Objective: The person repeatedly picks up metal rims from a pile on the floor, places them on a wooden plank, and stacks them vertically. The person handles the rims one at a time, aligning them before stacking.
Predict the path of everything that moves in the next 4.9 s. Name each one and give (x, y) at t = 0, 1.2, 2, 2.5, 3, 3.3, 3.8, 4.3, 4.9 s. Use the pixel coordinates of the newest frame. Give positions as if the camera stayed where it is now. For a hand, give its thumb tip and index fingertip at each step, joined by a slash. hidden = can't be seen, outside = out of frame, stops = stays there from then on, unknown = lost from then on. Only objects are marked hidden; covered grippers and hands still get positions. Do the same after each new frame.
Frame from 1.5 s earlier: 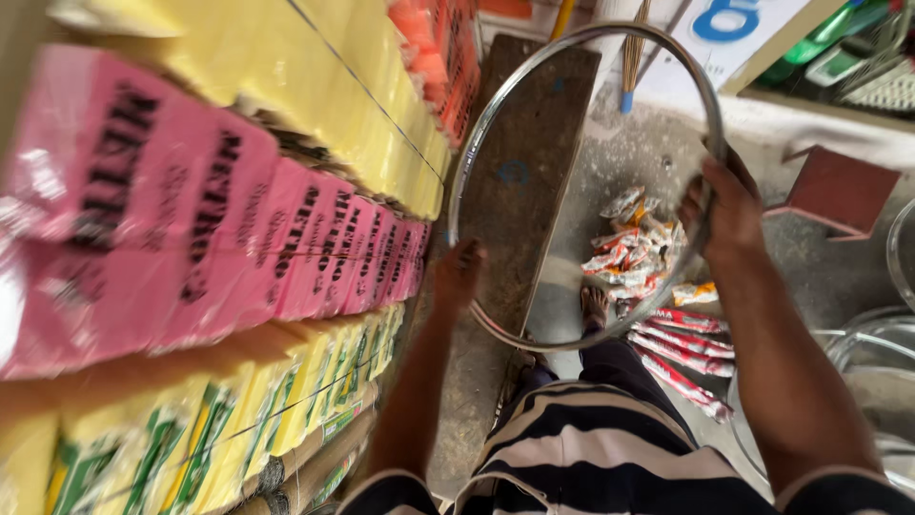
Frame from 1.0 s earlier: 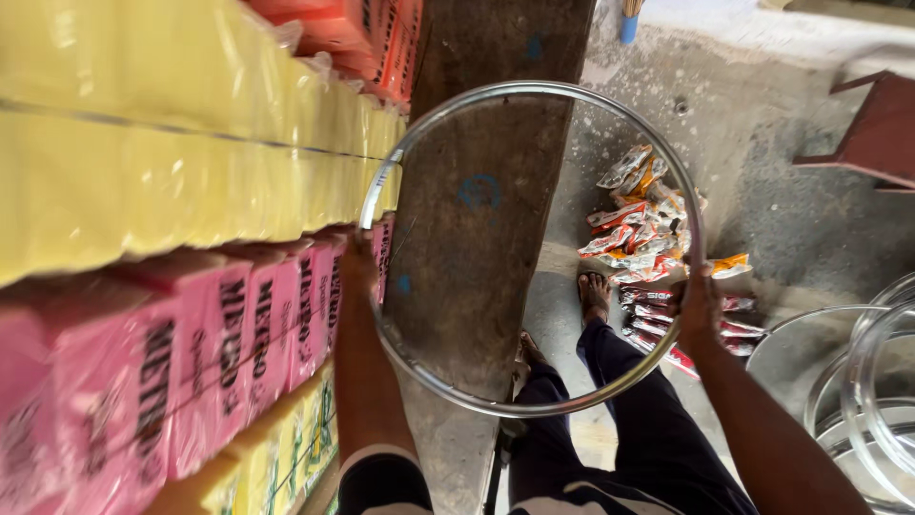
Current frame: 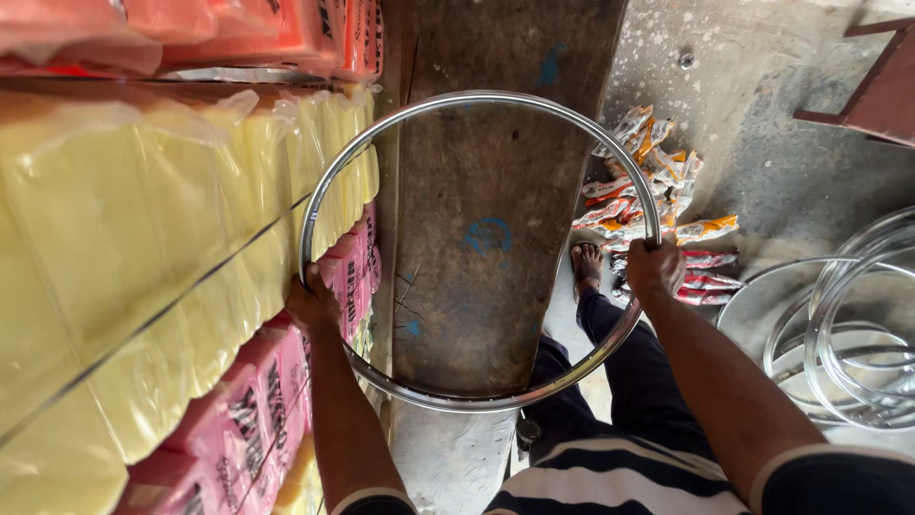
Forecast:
chrome bicycle wheel rims: (480, 250) (482, 237) (539, 262) outside (566, 506) outside outside outside outside
left hand: (313, 264)/(311, 269) (315, 241)/(311, 253) (378, 286)/(333, 282) outside outside outside outside outside outside
right hand: (640, 242)/(639, 252) (640, 243)/(641, 254) (698, 257)/(707, 269) outside (559, 499)/(564, 474) outside outside outside outside

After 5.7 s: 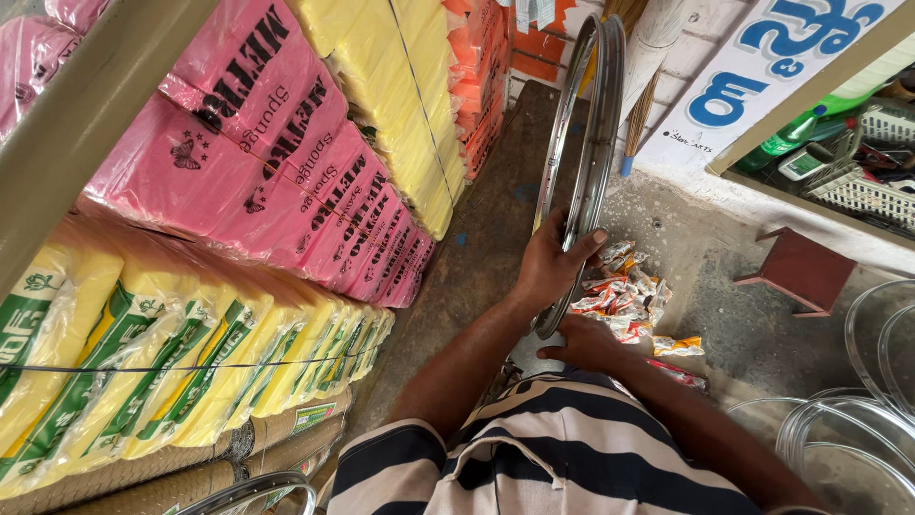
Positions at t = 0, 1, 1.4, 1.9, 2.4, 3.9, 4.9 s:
chrome bicycle wheel rims: (578, 175) (576, 159) (580, 161) (575, 158) (591, 149) (528, 245) (526, 247)
left hand: (601, 236)/(589, 225) (566, 215)/(587, 217) (575, 221)/(577, 205) (570, 230)/(561, 208) (539, 236)/(543, 226) (423, 208)/(419, 221) (419, 209)/(410, 222)
right hand: (538, 355)/(543, 331) (546, 320)/(549, 316) (565, 282)/(574, 285) (613, 210)/(605, 212) (607, 117)/(634, 76) (632, 275)/(633, 285) (628, 281)/(630, 297)

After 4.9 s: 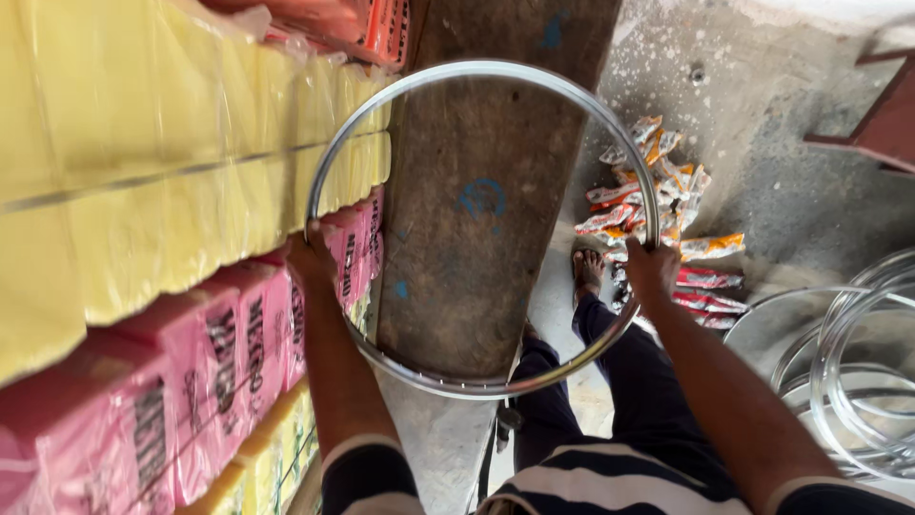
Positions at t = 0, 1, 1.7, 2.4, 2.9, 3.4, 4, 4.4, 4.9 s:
chrome bicycle wheel rims: (483, 229) (458, 388) outside outside outside outside outside outside (541, 500)
left hand: (314, 223)/(312, 235) outside outside outside outside outside outside outside outside
right hand: (632, 238)/(636, 259) (518, 434)/(510, 399) outside/(529, 498) outside/(537, 508) outside outside outside outside outside/(552, 481)

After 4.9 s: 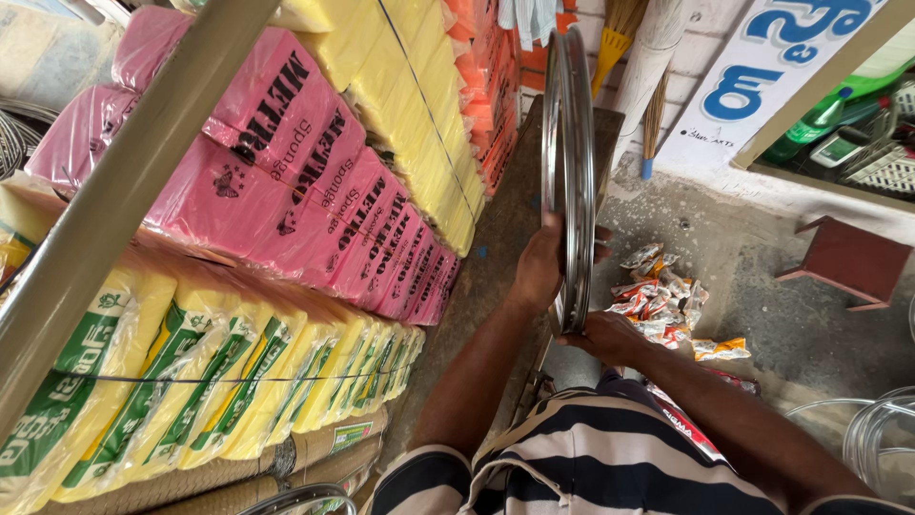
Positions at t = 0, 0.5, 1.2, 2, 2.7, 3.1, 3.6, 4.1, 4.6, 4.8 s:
chrome bicycle wheel rims: (569, 182) (572, 174) (577, 178) (595, 259) (545, 266) stops
left hand: (549, 217)/(592, 214) (577, 284)/(570, 270) (582, 319)/(573, 309) (469, 251)/(448, 239) (438, 236)/(434, 252) stops
right hand: (560, 342)/(571, 341) (584, 322)/(578, 305) (595, 119)/(595, 118) (728, 280)/(716, 285) (653, 276)/(661, 299) (653, 289)/(659, 304) (653, 294)/(663, 308) stops

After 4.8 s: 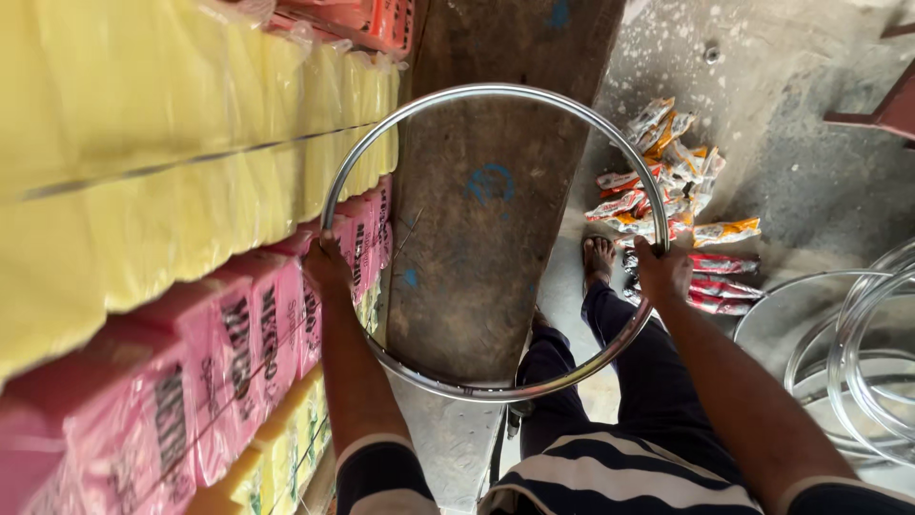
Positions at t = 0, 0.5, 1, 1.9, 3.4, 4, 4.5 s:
chrome bicycle wheel rims: (495, 242) (628, 281) outside (498, 436) outside outside outside
left hand: (327, 232)/(331, 243) (434, 279)/(436, 262) outside outside outside outside outside
right hand: (636, 240)/(648, 262) (879, 402)/(881, 367) (525, 358)/(523, 339) (524, 479)/(538, 453) outside/(550, 495) outside/(532, 491) outside/(559, 494)

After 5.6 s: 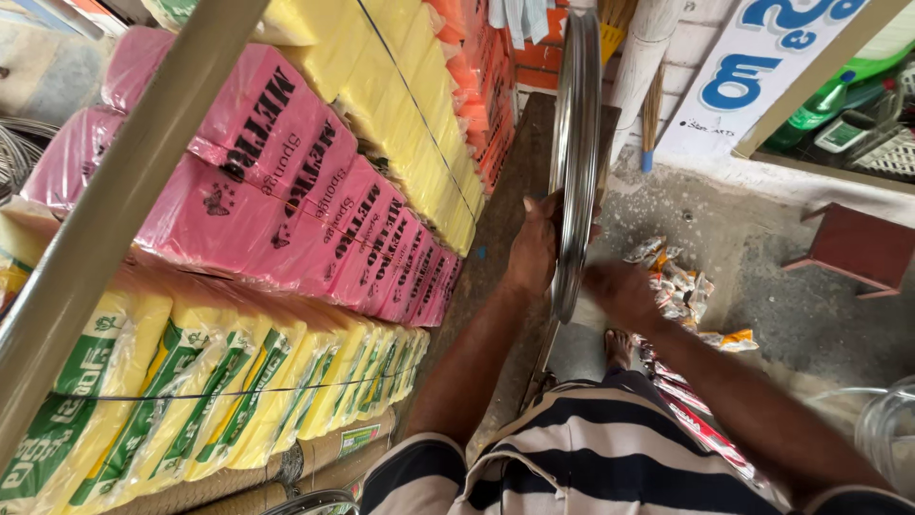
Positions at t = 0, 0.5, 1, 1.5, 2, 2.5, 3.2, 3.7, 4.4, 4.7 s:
chrome bicycle wheel rims: (576, 166) (566, 168) (564, 170) (564, 177) (579, 165) (576, 146) (898, 358) outside outside outside
left hand: (522, 201)/(576, 193) (526, 198)/(587, 194) (521, 200)/(582, 191) (520, 203)/(582, 197) (534, 206)/(580, 211) (531, 239)/(524, 242) (841, 402)/(820, 388) outside (861, 401)/(874, 381) (832, 381)/(841, 361)
right hand: (577, 277)/(583, 280) (564, 320)/(575, 322) (557, 323)/(567, 325) (556, 332)/(562, 329) (607, 313)/(616, 320) outside outside outside outside outside

